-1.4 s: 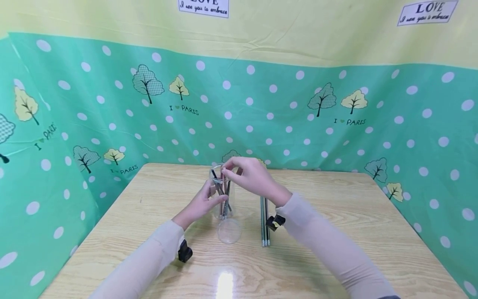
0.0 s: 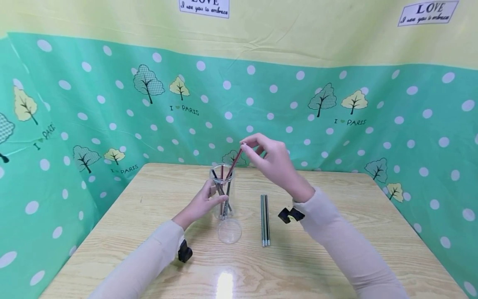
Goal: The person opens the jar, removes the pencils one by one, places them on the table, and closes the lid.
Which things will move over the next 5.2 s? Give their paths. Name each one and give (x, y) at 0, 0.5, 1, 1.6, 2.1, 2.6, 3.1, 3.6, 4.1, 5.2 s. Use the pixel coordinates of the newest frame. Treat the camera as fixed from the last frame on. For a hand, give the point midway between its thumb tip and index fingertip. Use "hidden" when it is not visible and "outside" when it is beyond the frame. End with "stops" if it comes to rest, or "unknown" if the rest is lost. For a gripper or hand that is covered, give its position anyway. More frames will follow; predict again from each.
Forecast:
red striped pencil: (232, 169) (240, 161) (248, 153) (257, 161) (268, 172) (274, 184) (279, 204) (277, 213) (274, 218) (270, 221)
right hand: (239, 147) (250, 140) (259, 134) (265, 139) (271, 146) (273, 155) (276, 170) (276, 183) (273, 189) (266, 197)

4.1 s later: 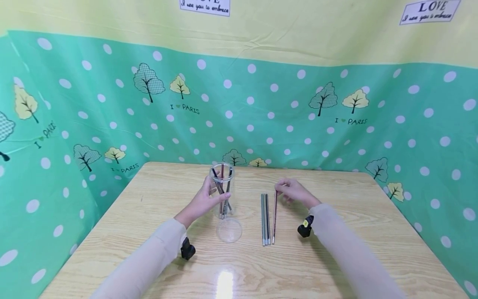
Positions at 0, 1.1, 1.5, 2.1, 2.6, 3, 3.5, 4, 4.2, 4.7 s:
right hand: (273, 188) (266, 196) (266, 196) (266, 196) (268, 191) (265, 184) (252, 174) (236, 169) (230, 169) (227, 170)

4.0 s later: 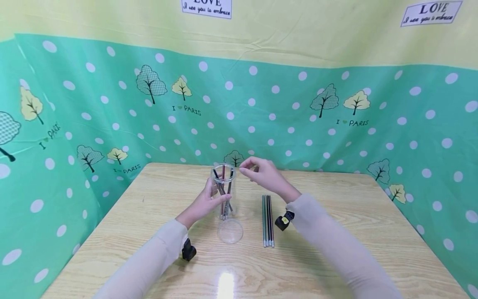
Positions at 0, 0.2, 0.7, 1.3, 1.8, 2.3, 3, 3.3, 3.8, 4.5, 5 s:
black pencil: (229, 192) (229, 192) (229, 192) (229, 191) (229, 191) (229, 188) (231, 177) (233, 172) (240, 163) (248, 155) (252, 151)
right hand: (237, 170) (232, 170) (228, 171) (227, 173) (228, 172) (230, 165) (236, 152) (241, 146) (250, 138) (261, 131) (270, 128)

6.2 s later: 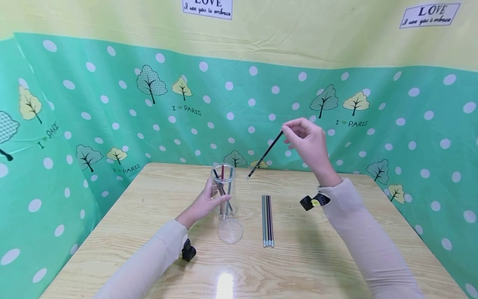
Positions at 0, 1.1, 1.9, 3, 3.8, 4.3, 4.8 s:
black pencil: (266, 154) (276, 180) (277, 200) (276, 219) stops
right hand: (282, 127) (280, 147) (277, 168) (272, 192) (270, 197) stops

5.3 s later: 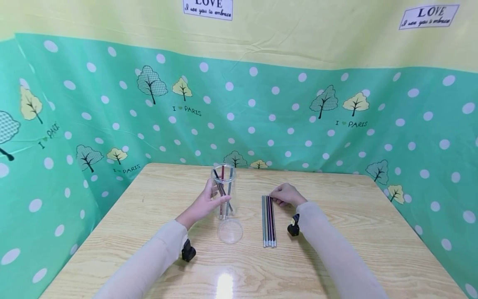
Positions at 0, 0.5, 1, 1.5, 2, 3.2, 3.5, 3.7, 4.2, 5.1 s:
right hand: (269, 198) (269, 196) (269, 189) (261, 181) (246, 173) (224, 168) stops

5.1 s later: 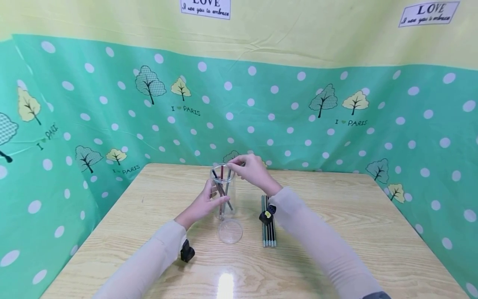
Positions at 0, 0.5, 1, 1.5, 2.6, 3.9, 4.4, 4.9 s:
gray-green pencil: (226, 190) (227, 186) (228, 180) (231, 174) (242, 161) (256, 152) (261, 154) (271, 162)
right hand: (224, 166) (227, 161) (233, 155) (238, 150) (255, 138) (274, 129) (279, 130) (283, 134)

